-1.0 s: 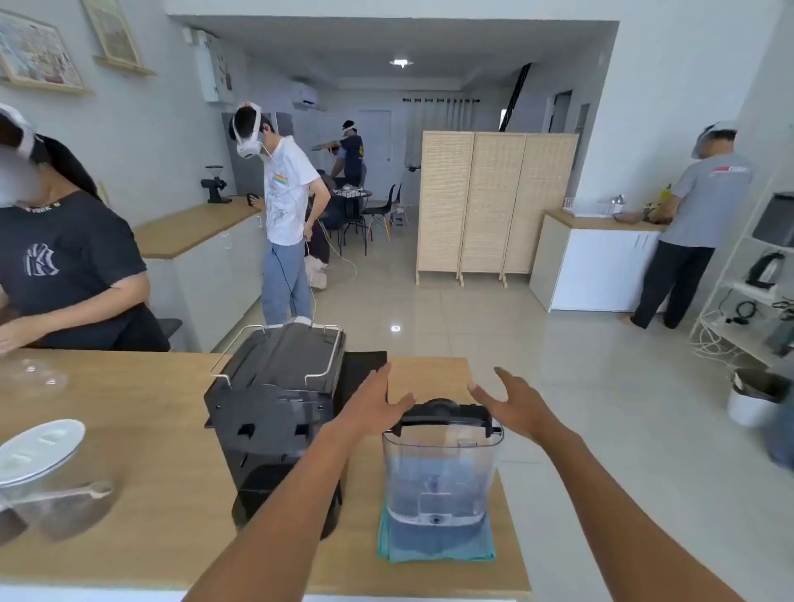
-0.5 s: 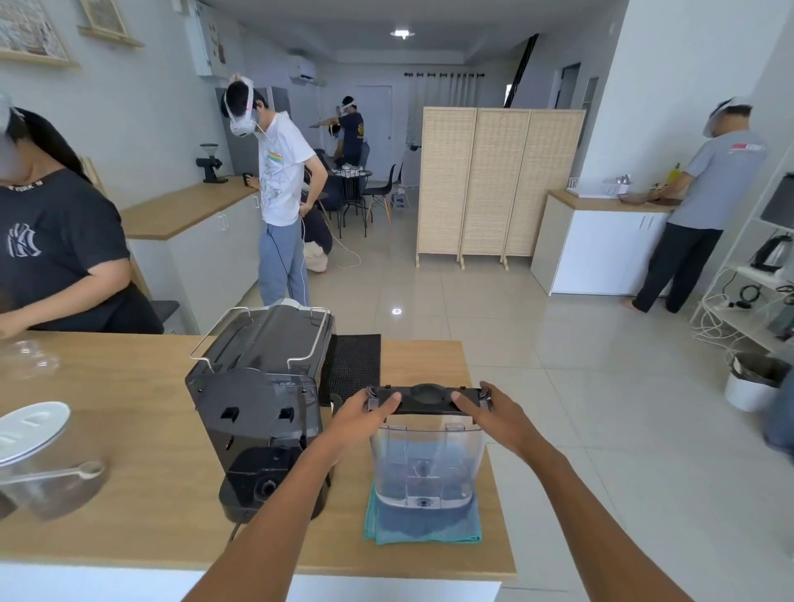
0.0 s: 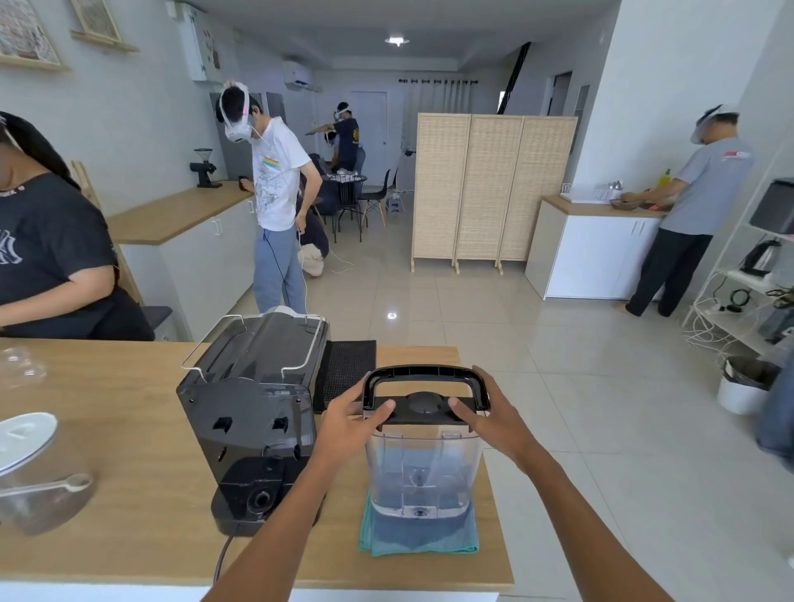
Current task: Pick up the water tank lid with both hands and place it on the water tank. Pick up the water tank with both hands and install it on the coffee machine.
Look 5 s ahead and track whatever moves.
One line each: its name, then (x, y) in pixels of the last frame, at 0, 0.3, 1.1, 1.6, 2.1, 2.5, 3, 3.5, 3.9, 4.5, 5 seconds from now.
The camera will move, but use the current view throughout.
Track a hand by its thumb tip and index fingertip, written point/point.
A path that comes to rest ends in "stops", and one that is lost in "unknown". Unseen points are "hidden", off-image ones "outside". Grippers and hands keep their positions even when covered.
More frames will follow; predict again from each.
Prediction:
black water tank lid: (423, 408) (421, 417) (424, 406) (423, 407) (425, 412) (425, 418) (421, 420) (361, 420) (279, 411) (253, 389) (253, 390)
clear plastic water tank: (422, 470) (422, 470) (422, 470) (422, 470) (422, 470) (423, 474) (420, 479) (359, 491) (272, 483) (236, 457) (237, 456)
left hand: (394, 406)/(377, 373) (394, 421)/(380, 380) (374, 364)/(366, 413) (379, 377)/(388, 364) (385, 411)/(377, 376) (410, 445)/(373, 381) (409, 458)/(370, 386) (337, 473)/(291, 392) (241, 469)/(193, 390) (198, 428)/(165, 367) (200, 427)/(166, 367)
right hand: (450, 399)/(468, 368) (459, 378)/(472, 357) (464, 373)/(466, 358) (463, 373)/(463, 357) (458, 423)/(473, 382) (452, 438)/(476, 386) (444, 458)/(472, 386) (389, 468)/(425, 382) (291, 456)/(353, 370) (255, 433)/(326, 367) (248, 429)/(320, 368)

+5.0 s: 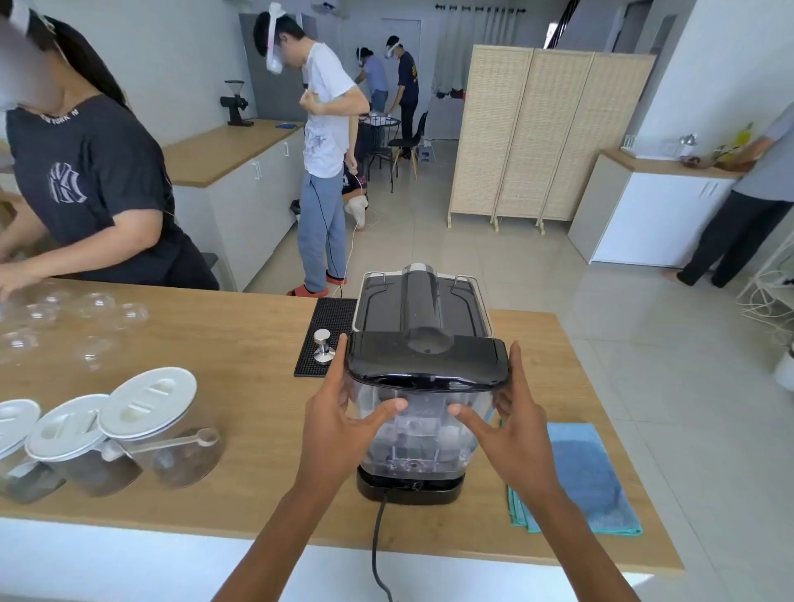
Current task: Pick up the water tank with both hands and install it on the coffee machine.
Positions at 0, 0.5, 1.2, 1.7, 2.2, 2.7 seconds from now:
black water tank lid: (428, 360) (423, 380) stops
left hand: (405, 403)/(347, 331) (398, 420)/(348, 354) (403, 420)/(352, 348) (402, 425)/(353, 351) (374, 448)/(335, 390) (366, 515)/(338, 461)
right hand: (451, 407)/(515, 341) (443, 422)/(506, 350) (442, 427)/(491, 355) (445, 427)/(494, 358) (454, 449)/(508, 386) (449, 511)/(480, 475)

